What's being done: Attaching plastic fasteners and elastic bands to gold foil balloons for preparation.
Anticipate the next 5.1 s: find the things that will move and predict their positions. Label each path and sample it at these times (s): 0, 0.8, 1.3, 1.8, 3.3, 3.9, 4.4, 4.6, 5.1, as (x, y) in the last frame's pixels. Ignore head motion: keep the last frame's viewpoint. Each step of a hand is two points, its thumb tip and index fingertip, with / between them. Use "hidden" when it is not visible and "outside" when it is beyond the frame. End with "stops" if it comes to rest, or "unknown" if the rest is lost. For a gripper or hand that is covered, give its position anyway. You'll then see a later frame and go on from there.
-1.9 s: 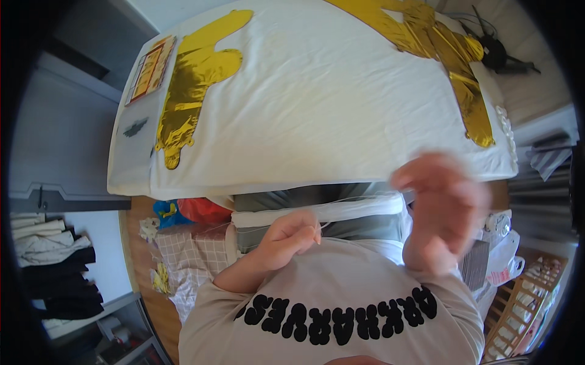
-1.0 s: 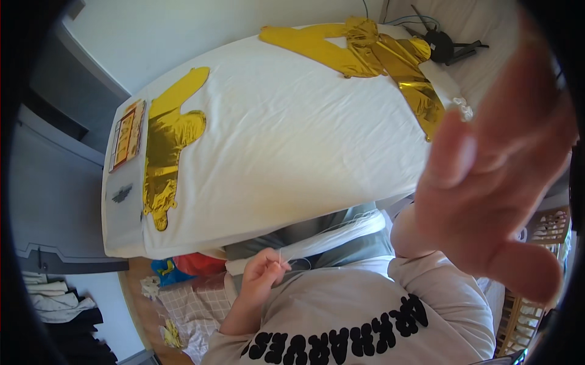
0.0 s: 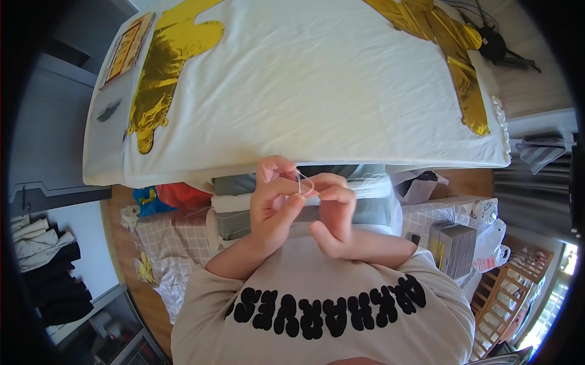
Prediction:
white ribbon strand: (304, 183) (302, 189) (309, 211) (314, 204) (279, 236) (261, 212) (238, 187) (259, 188) (247, 171)
left hand: (303, 198)/(306, 194) (295, 194)/(297, 190) (301, 222)/(307, 200) (308, 209)/(311, 211) (209, 226)/(274, 236) (230, 241)/(237, 199) (205, 210)/(219, 163) (248, 199)/(232, 186) (235, 169)/(219, 162)
right hand: (309, 226)/(322, 195) (311, 201)/(308, 221) (324, 194)/(320, 214) (328, 187)/(320, 201) (330, 210)/(324, 230) (331, 208)/(324, 230) (330, 191)/(328, 217) (344, 170)/(344, 194) (372, 166)/(370, 192)

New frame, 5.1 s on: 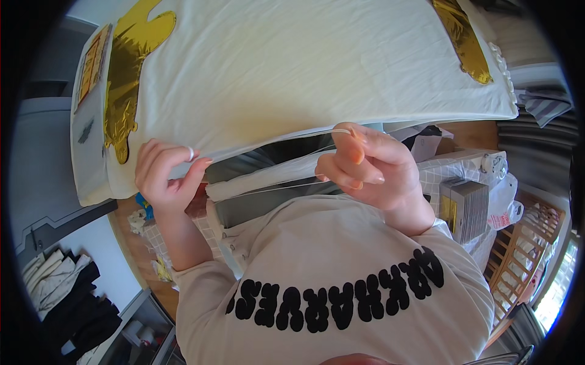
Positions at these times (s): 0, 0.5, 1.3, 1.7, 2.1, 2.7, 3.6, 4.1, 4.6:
white ribbon strand: (215, 157) (181, 198) (208, 202) (263, 118) (217, 126) (214, 114) (262, 129) (261, 147) (245, 138)
left hand: (208, 156)/(191, 153) (106, 220)/(130, 222) (161, 224)/(179, 183) (247, 148)/(228, 124) (132, 188)/(162, 121) (159, 212)/(211, 96) (185, 163)/(258, 103) (202, 147)/(247, 153) (222, 204)/(249, 138)
right hand: (361, 127)/(361, 159) (375, 126)/(378, 144) (385, 129)/(391, 152) (405, 125)/(415, 147) (397, 128)/(403, 153) (363, 170)/(366, 196) (347, 166)/(345, 179) (353, 152)/(350, 170) (314, 194)/(306, 207)

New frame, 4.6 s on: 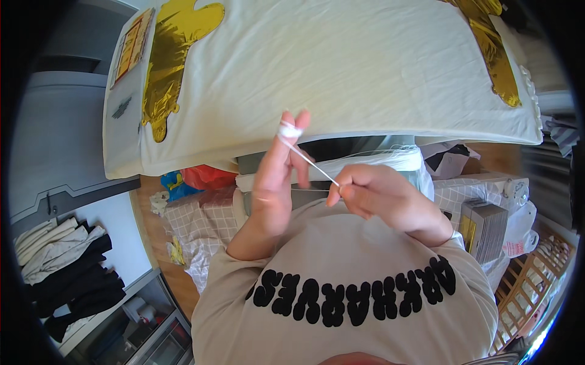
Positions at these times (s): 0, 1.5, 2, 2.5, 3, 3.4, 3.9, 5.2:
white ribbon strand: (290, 132) (335, 191) (316, 196) (341, 162) (335, 172) (346, 168) (342, 158) (350, 182)
left hand: (262, 190)/(293, 133) (280, 215)/(334, 189) (245, 206)/(318, 189) (341, 176)/(347, 157) (335, 184)/(339, 179) (343, 176)/(348, 172) (334, 167)/(344, 163) (345, 194)/(352, 184)
right hand: (347, 193)/(338, 205) (362, 150)/(366, 172) (364, 158)/(360, 179) (353, 163)/(341, 180) (351, 180)/(345, 173) (358, 165)/(355, 160) (349, 162)/(351, 151) (353, 187)/(355, 174)

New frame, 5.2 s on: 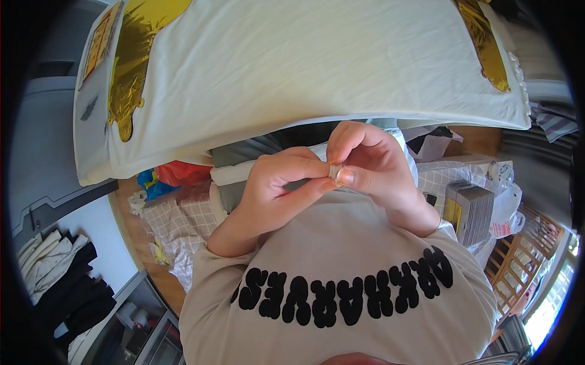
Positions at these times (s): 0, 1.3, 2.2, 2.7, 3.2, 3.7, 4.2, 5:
white ribbon strand: (335, 172) (335, 178) (336, 154) (341, 152) (353, 177) (339, 163) (339, 158) (522, 86)
left hand: (330, 185)/(337, 174) (332, 189)/(336, 183) (335, 170)/(343, 156) (338, 165)/(342, 161) (352, 185)/(354, 185) (325, 159)/(307, 147) (311, 153)/(309, 138) (278, 143)/(300, 154)
right hand: (340, 178)/(341, 163) (342, 181)/(342, 168) (357, 166)/(359, 179) (361, 136)/(355, 121) (362, 178)/(364, 165) (359, 168)/(356, 154) (360, 159)/(361, 142) (523, 91)/(525, 92)

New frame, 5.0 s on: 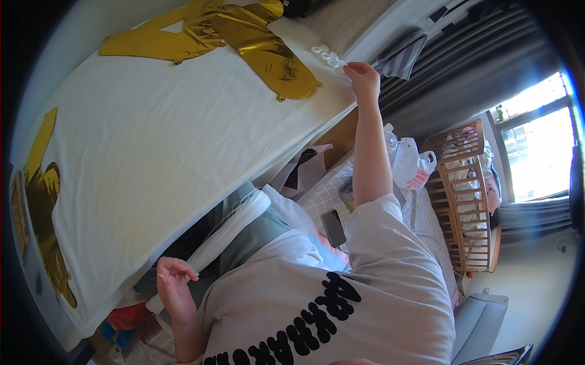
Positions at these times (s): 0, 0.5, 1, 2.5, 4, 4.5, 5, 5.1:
white ribbon strand: (342, 66) (359, 87) stops
white ribbon strand: hidden hidden hidden (200, 236) (149, 267) (143, 273) (181, 277) (207, 255)
left hand: (156, 273)/(180, 269) (175, 272)/(185, 276) (164, 274)/(163, 271) (209, 245)/(206, 245) (104, 340)/(113, 347) (99, 344)/(107, 349) (129, 348)/(133, 347) (143, 348)/(146, 346)
right hand: (347, 68)/(350, 67) (358, 66)/(361, 62) (212, 245)/(207, 241) (200, 226)/(200, 225) unknown

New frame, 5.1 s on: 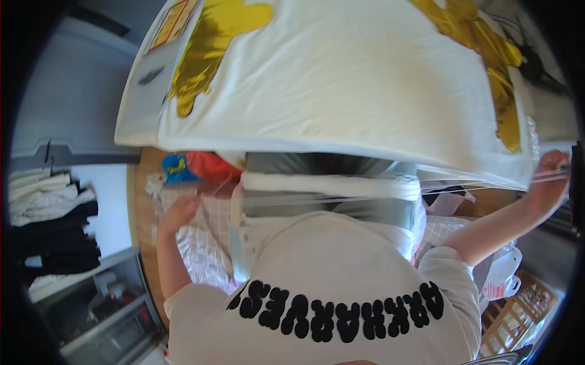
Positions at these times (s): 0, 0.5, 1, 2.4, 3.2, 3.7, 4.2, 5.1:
white ribbon strand: (384, 193) (450, 162) (430, 155) (336, 4) (373, 46) (372, 50) (356, 43) (368, 50)
left hand: (197, 201)/(200, 202) (330, 189)/(334, 140) (420, 155)/(423, 167) outside/(334, 14) outside outside outside outside
right hand: (570, 175)/(572, 166) (469, 163)/(481, 129) (441, 152)/(447, 146) outside (355, 3)/(349, 14) (349, 11)/(353, 22) outside/(359, 10) (356, 10)/(361, 22)

